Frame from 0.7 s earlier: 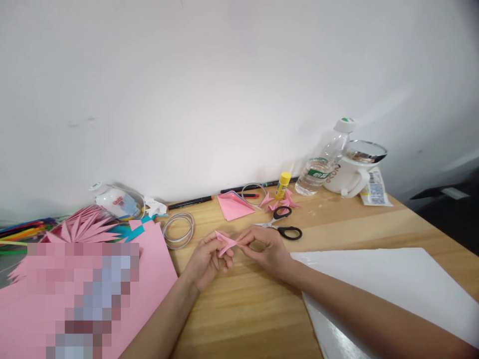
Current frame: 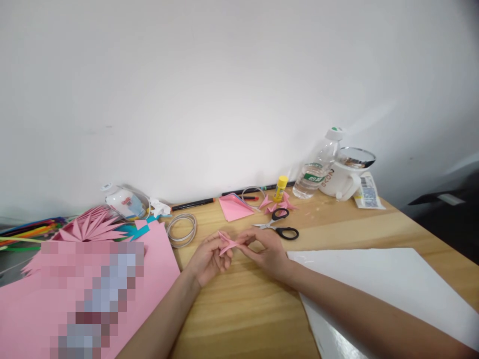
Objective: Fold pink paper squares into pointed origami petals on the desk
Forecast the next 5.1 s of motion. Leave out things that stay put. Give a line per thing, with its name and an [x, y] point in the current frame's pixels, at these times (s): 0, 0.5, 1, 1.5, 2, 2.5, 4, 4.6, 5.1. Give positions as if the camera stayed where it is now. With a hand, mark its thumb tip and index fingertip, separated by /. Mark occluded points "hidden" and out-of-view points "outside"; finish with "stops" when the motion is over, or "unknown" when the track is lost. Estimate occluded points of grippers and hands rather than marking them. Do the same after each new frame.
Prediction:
folded pink origami petal: [229, 244] [229, 247] [234, 244] [233, 241] [234, 244] [235, 241] stops
left hand: [230, 243]/[229, 240] [232, 246]/[229, 243] [237, 241]/[235, 236] [236, 240]/[234, 245] [237, 241]/[233, 247] [238, 241]/[236, 244] [239, 241]/[234, 246] [235, 239]/[237, 244] [242, 247]/[239, 246]
right hand: [241, 246]/[238, 241] [239, 250]/[238, 247] [237, 238]/[239, 247] [238, 240]/[238, 246] [236, 241]/[240, 250] [235, 238]/[242, 249] [238, 237]/[240, 241] [239, 239]/[243, 239] [236, 241]/[239, 240]

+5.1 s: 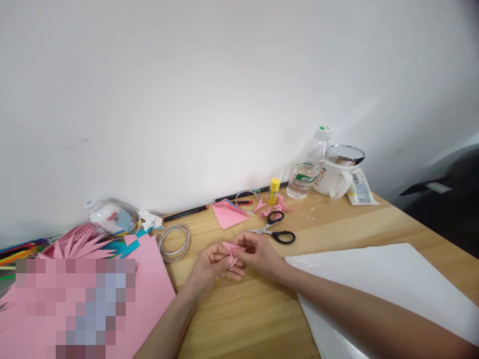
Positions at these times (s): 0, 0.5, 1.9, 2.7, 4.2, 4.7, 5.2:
left hand: [237, 260]/[235, 257] [235, 257]/[236, 259] [233, 254]/[234, 255] [232, 255]/[234, 256] [236, 251]/[232, 252] [228, 252]/[227, 249] [224, 255]/[230, 250]

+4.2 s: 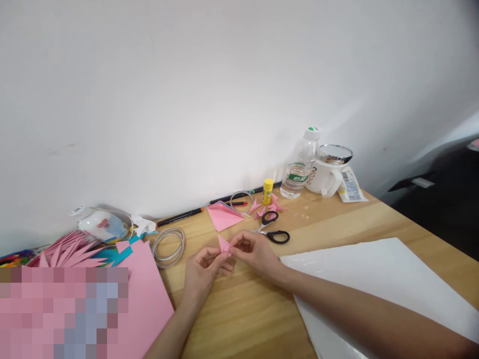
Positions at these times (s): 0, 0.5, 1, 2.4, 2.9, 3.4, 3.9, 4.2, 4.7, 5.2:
folded pink origami petal: [225, 246] [225, 249] [224, 251] [226, 252] [227, 251] [230, 253] [225, 252] [225, 254] [227, 257] [223, 256]
left hand: [231, 254]/[227, 255] [223, 255]/[222, 253] [219, 259]/[225, 254] [229, 262]/[229, 253] [227, 260]/[231, 254] [225, 257]/[232, 255] [225, 257]/[225, 254] [225, 256]/[226, 251] [223, 256]/[225, 255] [228, 260]/[225, 256]

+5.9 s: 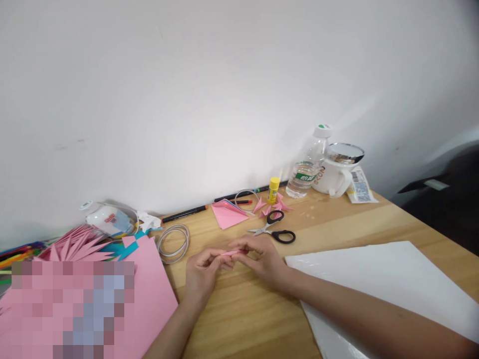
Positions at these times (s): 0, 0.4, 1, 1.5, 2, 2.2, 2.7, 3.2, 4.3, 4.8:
right hand: [233, 257]/[228, 251] [232, 255]/[233, 258] [232, 255]/[233, 256] [232, 254]/[234, 259] [232, 251]/[232, 257] [231, 253]/[230, 256] [234, 252]/[234, 256] [231, 250]/[237, 254] [234, 242]/[234, 243] [232, 255]/[230, 231]

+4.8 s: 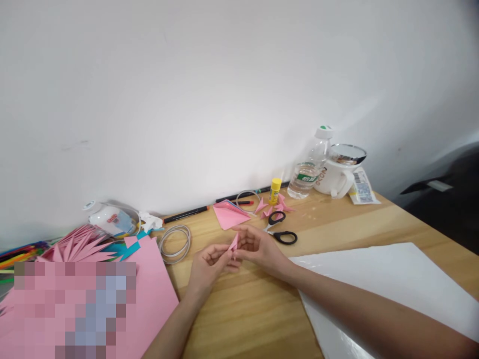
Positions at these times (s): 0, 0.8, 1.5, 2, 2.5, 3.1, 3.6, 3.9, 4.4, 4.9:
left hand: [234, 252]/[233, 249] [235, 255]/[235, 251] [234, 255]/[232, 254] [236, 256]/[232, 254] [234, 255]/[232, 254] [236, 258]/[236, 259] [237, 258]/[240, 259] [242, 263]/[242, 253] [233, 255]/[235, 256] [230, 256]/[234, 256]
right hand: [234, 256]/[232, 231] [233, 255]/[232, 232] [233, 256]/[236, 254] [232, 257]/[234, 251] [233, 253]/[233, 252] [237, 254]/[237, 261] [241, 257]/[243, 261] [241, 250]/[244, 256] [233, 256]/[231, 254] [233, 252]/[233, 258]

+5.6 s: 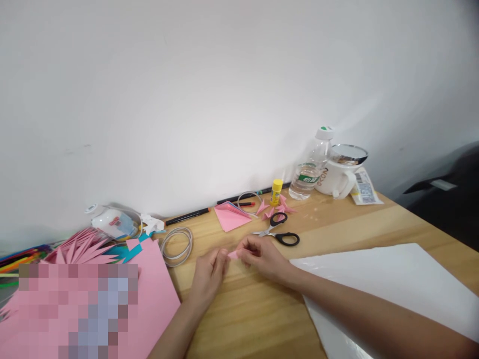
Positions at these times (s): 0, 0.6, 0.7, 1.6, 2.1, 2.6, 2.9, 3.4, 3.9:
folded pink origami petal: [234, 255] [239, 257] [237, 258] [232, 253] [235, 253] [234, 253] [240, 230] [257, 205] [257, 205]
left hand: [227, 249]/[227, 272] [234, 251]/[229, 271] [234, 251]/[230, 272] [228, 254]/[228, 268] [231, 254]/[231, 272] [232, 254]/[236, 259] [222, 246]/[215, 231] [223, 246]/[219, 235] [224, 247]/[221, 236]
right hand: [239, 253]/[241, 258] [236, 260]/[238, 263] [237, 261]/[239, 265] [234, 249]/[235, 255] [233, 256]/[238, 258] [235, 251]/[237, 252] [248, 236]/[251, 236] [244, 247]/[233, 246] [241, 248]/[231, 237]

